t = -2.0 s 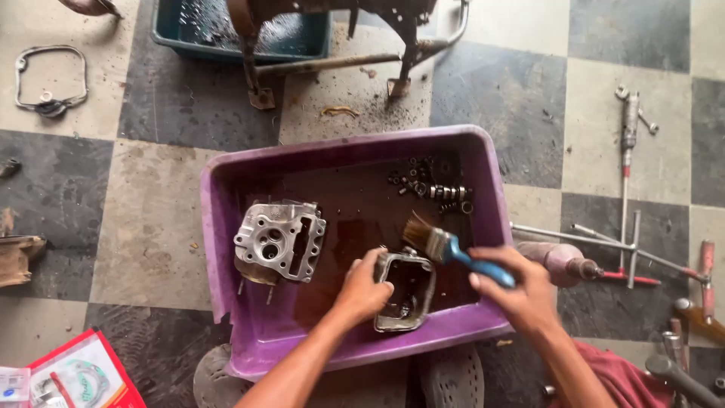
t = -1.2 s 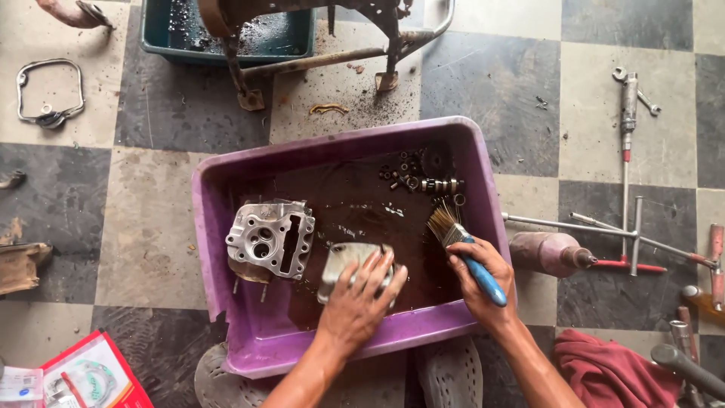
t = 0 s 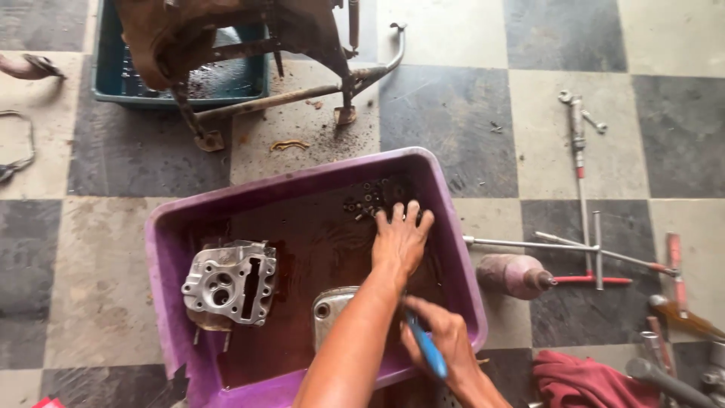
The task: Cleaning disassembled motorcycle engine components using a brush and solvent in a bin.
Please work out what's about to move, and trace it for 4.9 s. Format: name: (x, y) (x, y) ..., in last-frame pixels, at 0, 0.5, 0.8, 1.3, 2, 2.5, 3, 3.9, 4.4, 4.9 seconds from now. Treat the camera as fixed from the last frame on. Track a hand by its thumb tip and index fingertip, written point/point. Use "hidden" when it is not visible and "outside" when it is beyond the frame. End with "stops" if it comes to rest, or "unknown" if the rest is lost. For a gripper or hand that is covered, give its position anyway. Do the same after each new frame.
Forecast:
blue-handled paintbrush: (421, 338) (427, 293) (445, 271) (408, 298) (433, 283) (409, 255) (389, 305) (402, 306) (407, 294) (392, 293)
steel camshaft: (379, 231) (356, 247) (365, 263) (365, 250) (358, 256) (346, 262) (346, 278) (343, 271) (330, 283) (331, 286)
left hand: (414, 231)/(425, 212) (367, 254)/(364, 233) (351, 245)/(373, 238) (351, 219)/(378, 223) (341, 236)/(353, 234) (338, 243)/(354, 246) (320, 241)/(344, 252) (294, 243)/(356, 263) (278, 257)/(343, 269) (279, 259)/(340, 277)
right hand: (410, 321)/(412, 296) (411, 290)/(409, 265) (420, 272)/(422, 250) (400, 286)/(401, 263) (401, 285)/(406, 261) (394, 261)/(392, 237) (374, 303)/(353, 277) (381, 302)/(361, 277) (369, 287)/(359, 267) (371, 288)/(361, 275)

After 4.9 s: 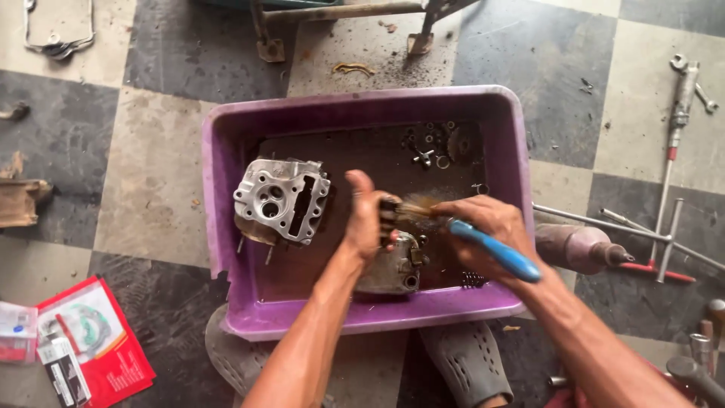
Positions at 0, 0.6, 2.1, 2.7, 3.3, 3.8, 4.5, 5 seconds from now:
blue-handled paintbrush: (467, 235) (462, 264) (487, 240) (471, 267) (462, 265) (455, 278) (505, 245) (534, 224)
round cam sprocket: (462, 145) (462, 145) (462, 145) (462, 145) (462, 145) (462, 145) (413, 185) (406, 198)
left hand: (349, 178)/(402, 212) (360, 164)/(387, 200) (390, 188)/(406, 210) (388, 183)/(391, 189) (387, 184)/(387, 180) (424, 199)/(410, 170) (428, 205)/(409, 166) (362, 166)/(416, 168)
right hand: (444, 225)/(436, 210) (461, 262)/(446, 229) (470, 228)/(461, 208) (463, 252)/(456, 223) (449, 245)/(445, 218) (462, 260)/(456, 231) (471, 237)/(475, 215) (476, 198)/(484, 166)

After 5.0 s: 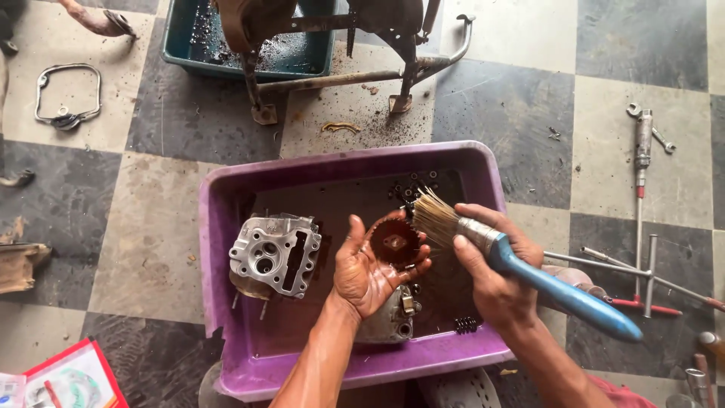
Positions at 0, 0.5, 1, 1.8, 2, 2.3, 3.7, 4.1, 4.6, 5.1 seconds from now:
blue-handled paintbrush: (510, 261) (446, 275) (439, 298) (499, 286) (455, 311) (452, 325) (472, 298) (474, 286) (473, 295) (462, 285)
round cam sprocket: (394, 243) (383, 251) (369, 255) (405, 258) (417, 250) (412, 259) (364, 256) stops
metal rocker arm: hidden hidden hidden hidden hidden hidden (390, 225) (400, 234) (408, 236) (413, 239)
left hand: (353, 215)/(403, 215) (351, 227)/(393, 221) (322, 230)/(374, 222) (366, 220)/(419, 222) (354, 223)/(420, 221) (351, 230)/(413, 225) (393, 237)/(382, 215) (394, 239)/(403, 217) (362, 221)/(409, 215) (352, 223)/(425, 231)
right hand: (457, 240)/(461, 211) (411, 258)/(413, 230) (427, 291)/(409, 261) (463, 273)/(461, 250) (444, 279)/(439, 256) (446, 277)/(439, 254) (453, 285)/(456, 263) (454, 280)/(452, 257) (438, 288)/(437, 260) (440, 269)/(436, 243)

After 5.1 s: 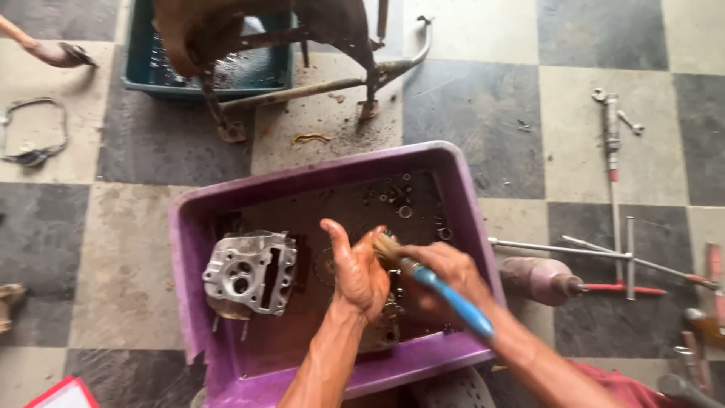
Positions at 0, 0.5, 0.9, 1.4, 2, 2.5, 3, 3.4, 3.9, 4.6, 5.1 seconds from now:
blue-handled paintbrush: (433, 283) (463, 274) (470, 273) (437, 290) (467, 288) (441, 294) (443, 273) (437, 265) (434, 303) (437, 293) (477, 240)
metal rocker arm: (385, 240) (372, 247) (362, 252) (367, 255) (374, 260) (372, 263) (365, 262) hidden hidden hidden hidden
metal rocker arm: (398, 196) (398, 196) (398, 196) (398, 196) (398, 196) (398, 196) (398, 196) (398, 196) (398, 196) (384, 214) (361, 230)
left hand: (321, 229)/(398, 230) (372, 235)/(387, 237) (351, 233)/(368, 241) (330, 246)/(376, 249) (319, 234)/(385, 254) (358, 227)/(390, 235) (350, 233)/(382, 225) (348, 231)/(380, 219) (379, 233)/(365, 221) (377, 233)/(360, 207) (339, 221)/(370, 219)
right hand: (410, 268)/(404, 243) (435, 262)/(429, 241) (433, 263)/(431, 240) (406, 260)/(409, 238) (427, 265)/(422, 240) (434, 289)/(425, 255) (395, 271)/(392, 263) (409, 252)/(411, 243) (444, 296)/(427, 261) (425, 293)/(424, 270) (431, 241)/(436, 223)

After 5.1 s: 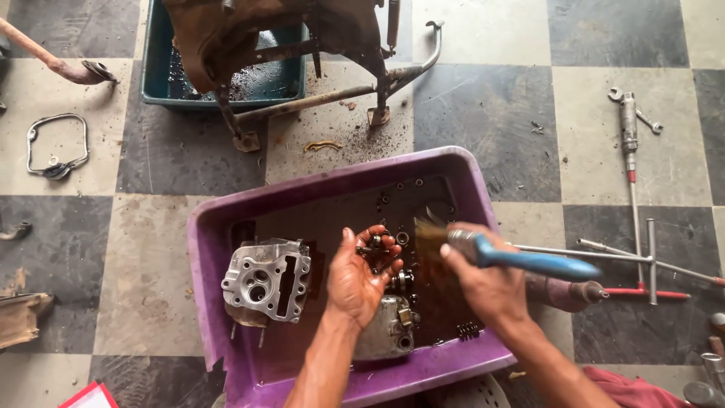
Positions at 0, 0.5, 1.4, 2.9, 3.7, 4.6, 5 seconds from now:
blue-handled paintbrush: (493, 252) (462, 265) (470, 297) (474, 293) (452, 332) (440, 296) (471, 291)
metal rocker arm: (375, 246) (380, 254) (388, 267) (392, 285) (386, 268) (381, 266) hidden
left hand: (352, 233)/(383, 231) (369, 237)/(400, 231) (371, 243)/(399, 242) (346, 236)/(419, 260) (338, 231)/(405, 251) (365, 240)/(382, 249) (350, 241)/(359, 257)
right hand: (445, 253)/(450, 234) (425, 245)/(432, 224) (432, 277)/(433, 254) (429, 284)/(423, 263) (443, 294)/(429, 268) (405, 299)/(408, 276) (436, 299)/(433, 285)

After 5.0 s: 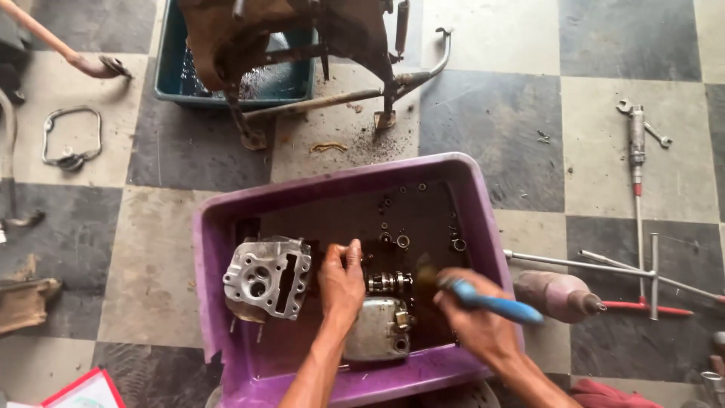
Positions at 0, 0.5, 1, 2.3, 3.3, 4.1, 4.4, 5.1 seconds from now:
blue-handled paintbrush: (473, 297) (450, 324) (473, 323) (467, 253) (451, 305) (502, 267) (481, 299) (494, 299)
dark coiled valve spring: (458, 244) (458, 244) (458, 244) hidden hidden (405, 257) (403, 248) (411, 252)
left hand: (355, 245)/(364, 260) (389, 253)/(392, 238) (393, 253)/(404, 245) (379, 224)/(382, 226) (357, 239)/(402, 262) (391, 246)/(412, 247) (388, 238)/(411, 244) (390, 239)/(406, 249)
right hand: (438, 303)/(436, 290) (442, 321)/(433, 285) (458, 310)/(454, 281) (435, 257)/(433, 243) (421, 293)/(418, 277) (451, 253)/(460, 229) (433, 291)/(437, 275) (456, 288)/(458, 266)

